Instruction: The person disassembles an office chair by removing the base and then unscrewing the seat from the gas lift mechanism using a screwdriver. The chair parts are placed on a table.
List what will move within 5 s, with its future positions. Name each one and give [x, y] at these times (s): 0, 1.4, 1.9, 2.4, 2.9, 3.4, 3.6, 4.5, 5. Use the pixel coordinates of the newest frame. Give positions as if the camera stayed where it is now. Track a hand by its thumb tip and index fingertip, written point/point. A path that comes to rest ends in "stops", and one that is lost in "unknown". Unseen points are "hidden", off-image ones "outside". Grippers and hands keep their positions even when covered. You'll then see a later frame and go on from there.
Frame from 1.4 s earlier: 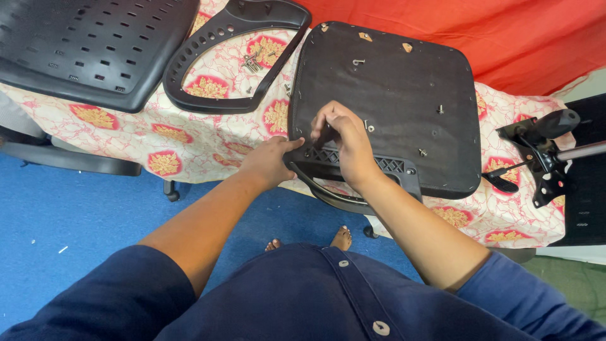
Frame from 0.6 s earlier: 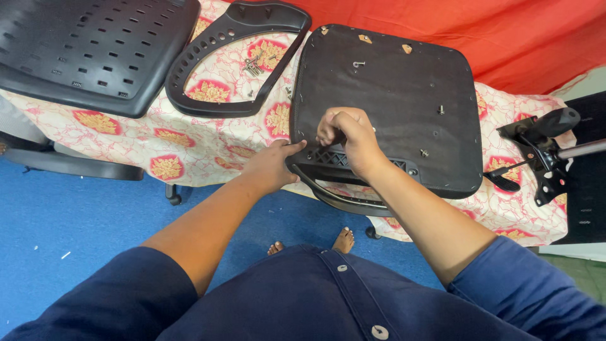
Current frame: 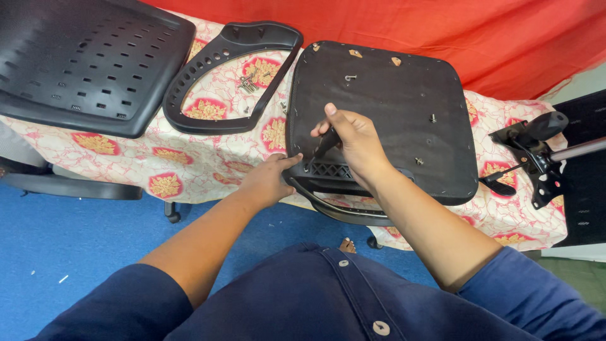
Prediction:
black-handled screwdriver: [324, 146] [316, 144] [322, 145] [324, 151] [322, 152] [320, 155] [324, 152] [325, 159] [317, 157]
right hand: [331, 108]/[326, 132] [320, 110]/[313, 129] [327, 113]/[320, 122] [331, 125]/[328, 133] [331, 122]/[318, 140] [320, 131]/[315, 140] [332, 123]/[319, 140] [335, 128]/[323, 149] [325, 131]/[309, 147]

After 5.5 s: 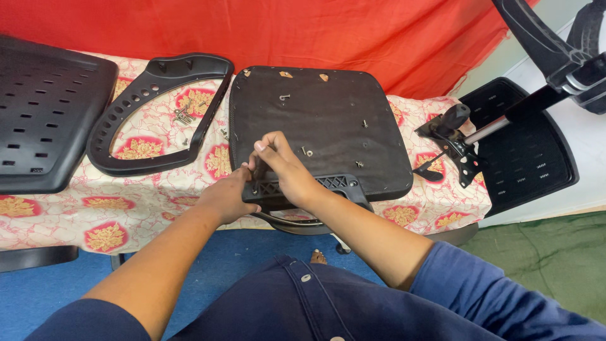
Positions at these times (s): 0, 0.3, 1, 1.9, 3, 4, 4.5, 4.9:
black-handled screwdriver: [259, 170] [257, 169] [256, 165] [252, 172] [256, 166] [243, 168] stops
left hand: [257, 212]/[246, 168] [258, 213]/[246, 168] [257, 212]/[243, 163] [260, 208]/[248, 187] [251, 212]/[240, 169] [243, 210]/[239, 174] [242, 211]/[240, 185] [242, 210]/[240, 185]
right hand: [262, 144]/[260, 150] [259, 142]/[249, 156] [256, 134]/[249, 149] [236, 153]/[233, 163] [256, 133]/[246, 152] [234, 137]/[232, 163] [239, 133]/[236, 155] [245, 137]/[242, 147]

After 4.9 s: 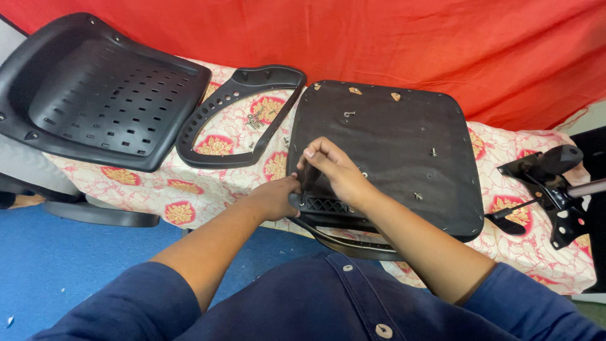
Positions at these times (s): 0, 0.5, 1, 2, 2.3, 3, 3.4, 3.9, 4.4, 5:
black-handled screwdriver: [308, 179] [310, 181] [318, 178] [325, 181] [325, 182] [320, 181] [316, 182] [319, 180] [324, 179] [326, 176]
left hand: [296, 216]/[298, 193] [297, 215]/[300, 192] [299, 216]/[306, 193] [303, 217]/[307, 181] stops
right hand: [311, 151]/[307, 159] [313, 160]/[305, 162] [324, 150]/[313, 167] [336, 154]/[325, 166] [338, 154]/[330, 158] [326, 152]/[320, 159] [319, 165]/[309, 168] [327, 157]/[320, 160] [333, 159]/[329, 157] [343, 151]/[330, 155]

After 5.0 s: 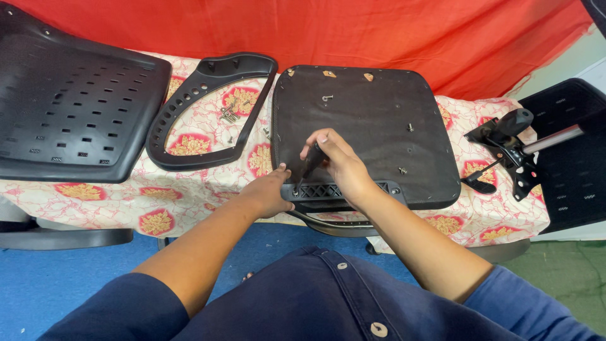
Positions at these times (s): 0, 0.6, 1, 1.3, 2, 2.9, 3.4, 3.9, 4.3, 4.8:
black-handled screwdriver: [309, 166] [309, 167] [304, 170] [307, 169] [296, 177] [297, 175] [296, 174] [305, 174] stops
left hand: [290, 209]/[287, 171] [290, 208]/[288, 169] [289, 205]/[288, 170] [289, 206]/[288, 171] [289, 204]/[286, 180] [281, 206]/[288, 184] [277, 208]/[285, 176] [277, 209]/[283, 177] [280, 209]/[285, 173] [281, 206]/[287, 168]
right hand: [323, 137]/[311, 143] [321, 131]/[313, 147] [309, 137]/[303, 160] [313, 136]/[308, 150] [291, 149]/[287, 170] [296, 149]/[290, 157] [290, 147]/[281, 146] [307, 145]/[308, 146] [311, 139]/[301, 160] [301, 147]/[297, 158]

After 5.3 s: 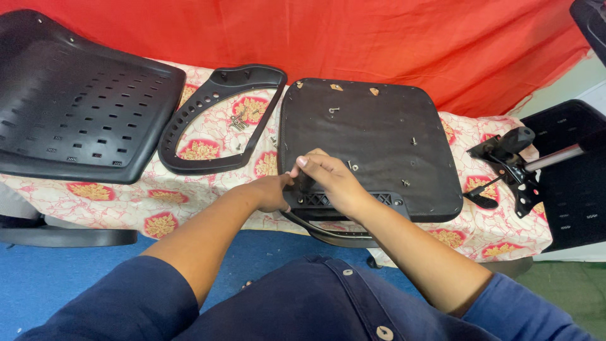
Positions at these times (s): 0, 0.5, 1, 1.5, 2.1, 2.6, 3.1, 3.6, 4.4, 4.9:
black-handled screwdriver: [305, 182] [298, 180] [287, 181] [288, 183] [288, 182] [294, 179] stops
left hand: [286, 212]/[290, 182] [277, 215]/[286, 185] [270, 214]/[279, 190] [268, 211]/[279, 195] [270, 212]/[281, 190] stops
right hand: [304, 162]/[294, 177] [295, 154]/[281, 168] [278, 155]/[274, 170] [277, 161]/[284, 165] [280, 158]/[276, 177] [289, 150]/[283, 167] [289, 153]/[287, 164] [284, 163]/[280, 172] [295, 146]/[289, 166] [290, 151]/[292, 161]

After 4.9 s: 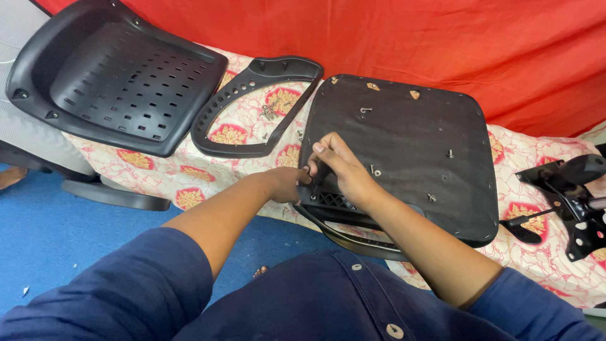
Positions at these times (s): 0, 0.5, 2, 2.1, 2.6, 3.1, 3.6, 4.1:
black-handled screwdriver: [319, 175] [317, 176] [323, 175] [324, 176] [329, 173] [326, 176] [329, 165] [325, 174]
left hand: [294, 205]/[308, 182] [296, 206]/[309, 182] [298, 203]/[311, 181] [299, 201]/[311, 181] [299, 197]/[311, 178] stops
right hand: [319, 145]/[319, 155] [313, 152]/[310, 164] [321, 147]/[316, 165] [323, 151]/[316, 162] [337, 141]/[326, 160] [331, 149]/[325, 161] [320, 152]/[324, 155] [312, 159]/[304, 161]

